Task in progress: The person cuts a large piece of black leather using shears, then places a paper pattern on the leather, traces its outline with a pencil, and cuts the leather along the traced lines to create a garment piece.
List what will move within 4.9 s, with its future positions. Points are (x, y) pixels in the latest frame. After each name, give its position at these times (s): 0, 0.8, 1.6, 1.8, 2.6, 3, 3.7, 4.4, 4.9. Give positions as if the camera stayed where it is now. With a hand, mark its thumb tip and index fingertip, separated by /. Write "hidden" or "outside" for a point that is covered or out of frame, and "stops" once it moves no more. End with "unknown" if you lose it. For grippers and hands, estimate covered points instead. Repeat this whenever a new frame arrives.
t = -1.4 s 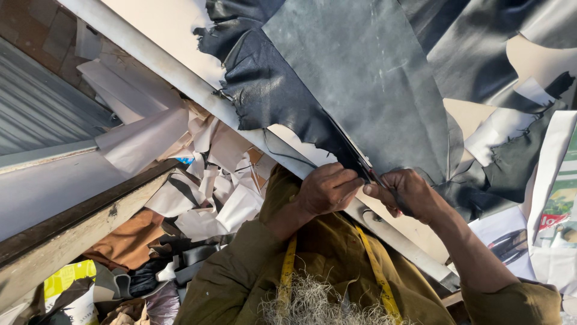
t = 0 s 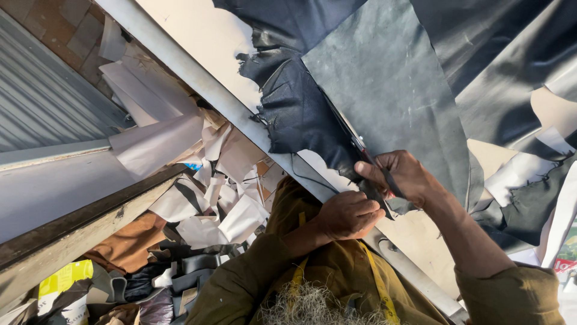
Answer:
red-handled metal shears: (361, 147) (345, 128) (304, 172) (277, 153) (258, 92) (275, 78) (296, 230) (313, 280) (278, 134)
large black leather hide: (469, 50) (464, 5) outside outside outside outside outside outside outside
left hand: (376, 218)/(382, 213) (373, 222)/(378, 218) (270, 94)/(285, 56) (265, 67)/(287, 51) (254, 52)/(273, 44) (254, 53)/(273, 44) unknown
right hand: (356, 165)/(373, 187) (332, 145)/(358, 166) (293, 190)/(294, 213) (272, 165)/(263, 187) (243, 89)/(227, 117) (265, 80)/(242, 107) (258, 224)/(260, 228) (288, 274)/(277, 281) (270, 150)/(256, 173)

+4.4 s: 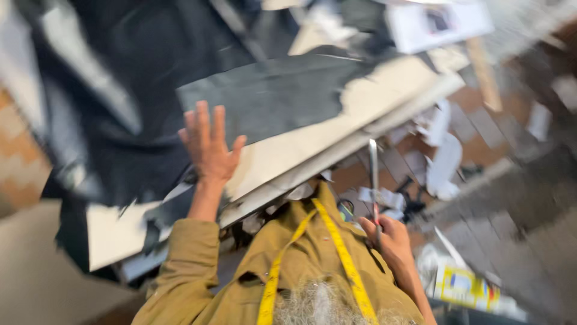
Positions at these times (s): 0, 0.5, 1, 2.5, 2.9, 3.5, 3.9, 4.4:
red-handled metal shears: (375, 200) (234, 195) (188, 162) (237, 169) (351, 175) (342, 153) (337, 155) (332, 136)
large black leather hide: (135, 72) (124, 117) (128, 114) (152, 80) stops
left hand: (241, 143)/(219, 115) (181, 184)/(176, 170) (175, 185)/(173, 171) (176, 172)/(154, 147) (282, 135)/(285, 127) (318, 119)/(316, 108) (315, 112)/(315, 107) (312, 107)/(311, 102)
right hand: (362, 221)/(367, 234) (239, 205)/(257, 220) (187, 169)/(201, 192) (240, 182)/(255, 195) (369, 174)/(358, 202) (338, 164)/(345, 182) (333, 160)/(337, 181) (327, 143)/(326, 164)

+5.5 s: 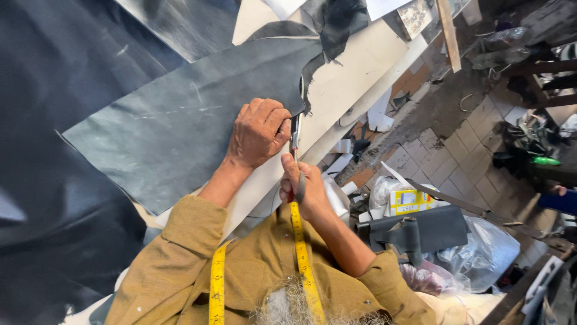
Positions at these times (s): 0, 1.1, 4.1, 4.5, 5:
red-handled metal shears: (295, 149) (383, 55) (362, 116) (351, 130) (336, 125)
left hand: (287, 121)/(285, 115) (328, 76)/(317, 70) unknown
right hand: (287, 155)/(288, 179) (407, 55)/(427, 63) (363, 146)/(357, 147) (361, 140)/(363, 162) (347, 129)/(345, 153)

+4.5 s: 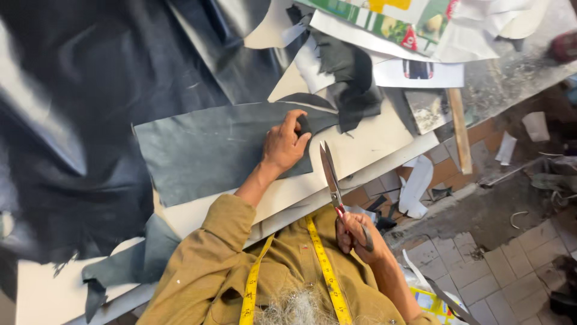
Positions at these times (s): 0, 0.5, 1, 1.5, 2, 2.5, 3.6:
red-handled metal shears: (337, 201) (327, 193) (326, 193) (352, 141) (349, 113) stops
small pale tailor's chalk: hidden hidden hidden hidden hidden (264, 137) (291, 122)
small dark leather offcut: (304, 125) (302, 124) (303, 125) (303, 160) (283, 217) stops
left hand: (308, 136)/(302, 114) (308, 136)/(298, 114) (307, 135)/(297, 114) (303, 158)/(310, 150) (225, 156)/(218, 139) (246, 168)/(221, 132) (174, 153)/(137, 159)
right hand: (346, 214)/(346, 235) (339, 200)/(334, 221) (340, 200)/(333, 221) (340, 167)/(360, 172) (462, 4)/(471, 1) (275, 141)/(274, 128) (296, 124)/(297, 115)

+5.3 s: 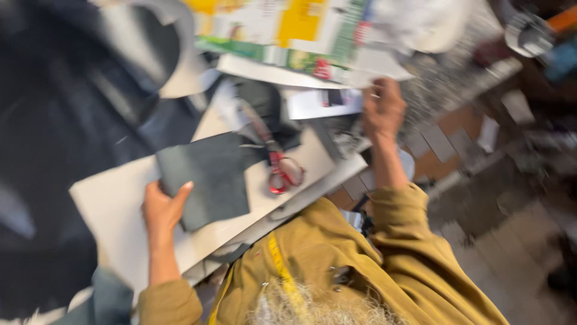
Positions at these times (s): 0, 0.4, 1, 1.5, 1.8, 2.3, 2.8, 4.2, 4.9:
red-handled metal shears: (273, 152) (273, 152) (273, 152) (273, 152) (273, 152) (273, 152) (280, 150) (444, 88) hidden
large black leather hide: (59, 117) (59, 117) (59, 117) (59, 117) (59, 117) (59, 117) (35, 204) (101, 119) (71, 152)
gray-green leather garment panel: (207, 179) (270, 228) (378, 314) outside outside hidden hidden hidden hidden
right hand: (365, 89)/(373, 81) (303, 180)/(311, 157) (373, 321)/(380, 302) outside outside (411, 297)/(411, 290) (287, 163)/(295, 151) (438, 78)/(459, 64) (241, 121)/(255, 104)

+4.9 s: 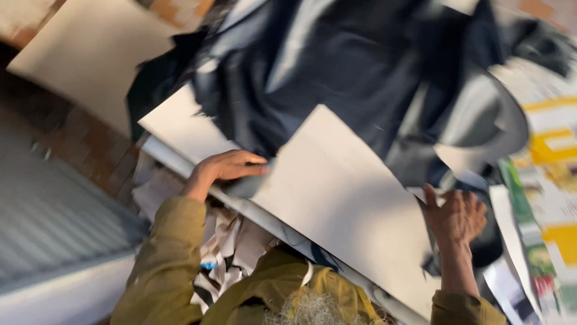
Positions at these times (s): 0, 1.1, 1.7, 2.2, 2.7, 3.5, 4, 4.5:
large black leather hide: (347, 68) outside (313, 93) (314, 100) (306, 126) (300, 118) (290, 123) (321, 121)
left hand: (263, 167)/(257, 154) outside (163, 182)/(164, 186) (179, 183)/(167, 177) (175, 178)/(149, 168) (174, 113)/(167, 108) (205, 123)/(202, 122) (308, 153)/(298, 119)

